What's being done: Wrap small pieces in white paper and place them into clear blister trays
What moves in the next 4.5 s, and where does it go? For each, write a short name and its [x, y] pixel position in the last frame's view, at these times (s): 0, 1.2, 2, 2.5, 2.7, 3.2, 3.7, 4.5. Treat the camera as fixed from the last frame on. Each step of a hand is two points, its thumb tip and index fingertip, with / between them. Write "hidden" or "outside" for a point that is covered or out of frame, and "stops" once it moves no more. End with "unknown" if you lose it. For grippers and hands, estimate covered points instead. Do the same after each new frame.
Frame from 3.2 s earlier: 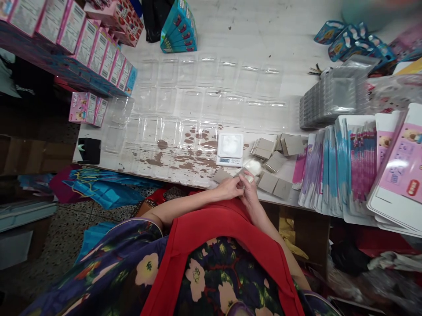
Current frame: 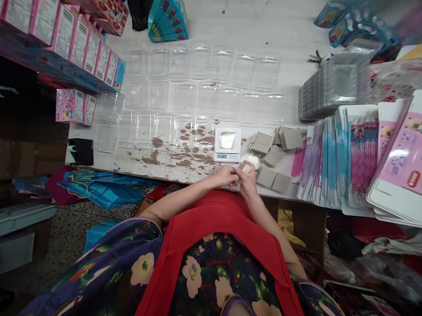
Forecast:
stack of white paper squares: [245, 172] [240, 169] [251, 179] [246, 177] [246, 177] [245, 173] [245, 172] [238, 165]
left hand: [237, 179]/[238, 181] [236, 168]/[236, 166] [216, 133]/[214, 127] [206, 145]/[207, 144] [218, 154]/[218, 153] [240, 179]/[239, 181] [239, 178]/[240, 179] [233, 160]/[231, 162]
right hand: [236, 167]/[245, 162] [237, 169]/[241, 158] [246, 176]/[249, 166] [241, 175]/[244, 165] [241, 171]/[244, 164] [238, 167]/[244, 160] [238, 167]/[243, 158] [233, 168]/[238, 157]

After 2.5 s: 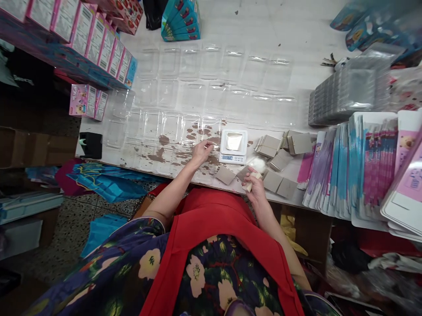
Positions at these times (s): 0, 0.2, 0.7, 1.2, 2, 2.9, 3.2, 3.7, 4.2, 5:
stack of white paper squares: [251, 181] [251, 181] [251, 176] [251, 175] [244, 168] [256, 178] [253, 180] [255, 180] [252, 175] [243, 166]
small bundle of white paper squares: [234, 142] [234, 142] [234, 142] [234, 142] [234, 142] [234, 142] [234, 142] [235, 142] [235, 141] [212, 133]
left hand: [212, 146]/[213, 145] [224, 155]/[224, 154] [246, 182]/[245, 184] [245, 181]/[245, 182] [239, 163]/[237, 164] [217, 136]/[217, 133] [231, 140]/[232, 132] [234, 139]/[236, 137] [235, 142]/[236, 140] [229, 150]/[229, 144]
right hand: [247, 178]/[250, 168] [246, 174]/[249, 167] [244, 170]/[251, 163] [244, 170]/[250, 160] [239, 171]/[244, 160] [249, 175]/[254, 167] [247, 176]/[251, 169] [249, 175]/[253, 168] [246, 172]/[250, 166] [246, 153]/[245, 154]

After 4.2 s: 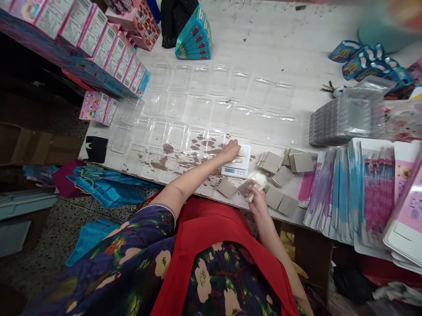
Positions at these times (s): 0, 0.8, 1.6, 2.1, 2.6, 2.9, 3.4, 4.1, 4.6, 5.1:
stack of white paper squares: [254, 190] [247, 180] [249, 178] [249, 178] [257, 190] [256, 193] [252, 193] [252, 186] [242, 159] [243, 158]
small bundle of white paper squares: [238, 155] [216, 147] stops
small bundle of white paper squares: hidden hidden hidden [242, 172] [239, 156] stops
left hand: [238, 156]/[239, 154] [232, 164]/[233, 158] [243, 184]/[241, 184] [239, 169]/[239, 169] [235, 152]/[234, 145] [224, 153]/[224, 151] [225, 163]/[227, 161] [249, 184]/[246, 182] [238, 154]/[236, 157] [237, 167]/[244, 149]
right hand: [248, 187]/[252, 180] [250, 169]/[248, 169] [244, 172]/[249, 169] [244, 178]/[251, 168] [251, 185]/[255, 176] [255, 186]/[256, 178] [255, 184]/[253, 178] [269, 178]/[251, 171] [247, 179]/[248, 177] [250, 183]/[251, 182]

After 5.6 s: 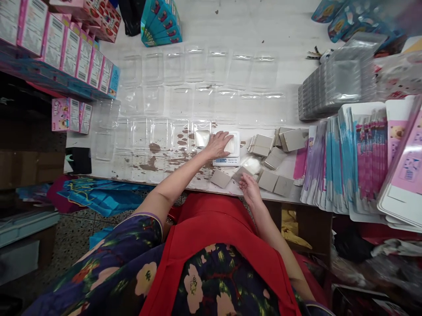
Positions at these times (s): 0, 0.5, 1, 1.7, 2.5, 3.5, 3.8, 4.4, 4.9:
stack of white paper squares: [229, 145] [229, 145] [229, 145] [227, 143] [234, 182] [240, 180] [241, 179] [242, 170] [251, 174]
left hand: [227, 153]/[231, 136] [208, 160]/[208, 161] [224, 152]/[227, 150] [224, 149]/[225, 152] [234, 191]/[233, 186] [241, 184]/[239, 182] [238, 181]/[239, 181] [234, 165]/[232, 165] [223, 140]/[223, 135]
right hand: [243, 174]/[244, 174] [241, 174]/[242, 174] [241, 175]/[243, 175] [242, 174]/[243, 174] [238, 171]/[233, 165] [246, 168]/[240, 165] [247, 166]/[240, 163] [235, 171]/[240, 160] [240, 174]/[245, 165]

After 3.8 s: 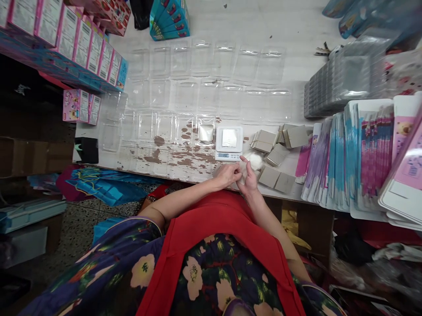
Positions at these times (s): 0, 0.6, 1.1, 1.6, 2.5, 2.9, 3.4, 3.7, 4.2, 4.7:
stack of white paper squares: [242, 169] [243, 162] [251, 167] [250, 176] [249, 181] [249, 176] [237, 174] [232, 187] [236, 183] [245, 183]
small bundle of white paper squares: [229, 138] [229, 138] [229, 138] [229, 138] [231, 142] [199, 169] [202, 165] stops
left hand: [240, 175]/[240, 175] [236, 159]/[234, 159] [227, 134]/[226, 130] [225, 133]/[228, 126] [231, 138]/[232, 138] [203, 163]/[203, 163] [229, 169]/[228, 164] [232, 179]/[230, 180] [232, 167]/[232, 166] [233, 167]/[232, 165]
right hand: [249, 160]/[242, 157] [237, 164]/[242, 154] [242, 168]/[247, 160] [246, 172]/[250, 164] [247, 174]/[250, 168] [247, 174]/[249, 162] [235, 178]/[235, 155] [230, 186]/[228, 164] [234, 182]/[231, 173] [241, 181]/[241, 170]

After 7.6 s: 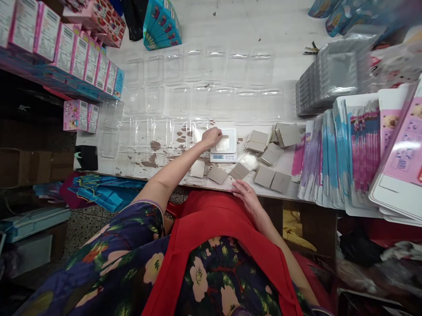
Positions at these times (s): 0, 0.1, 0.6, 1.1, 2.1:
left hand: [220, 136]/[221, 138] [220, 136]/[222, 137] [223, 156]/[223, 151] [216, 180]/[224, 168] [246, 200]/[272, 191]

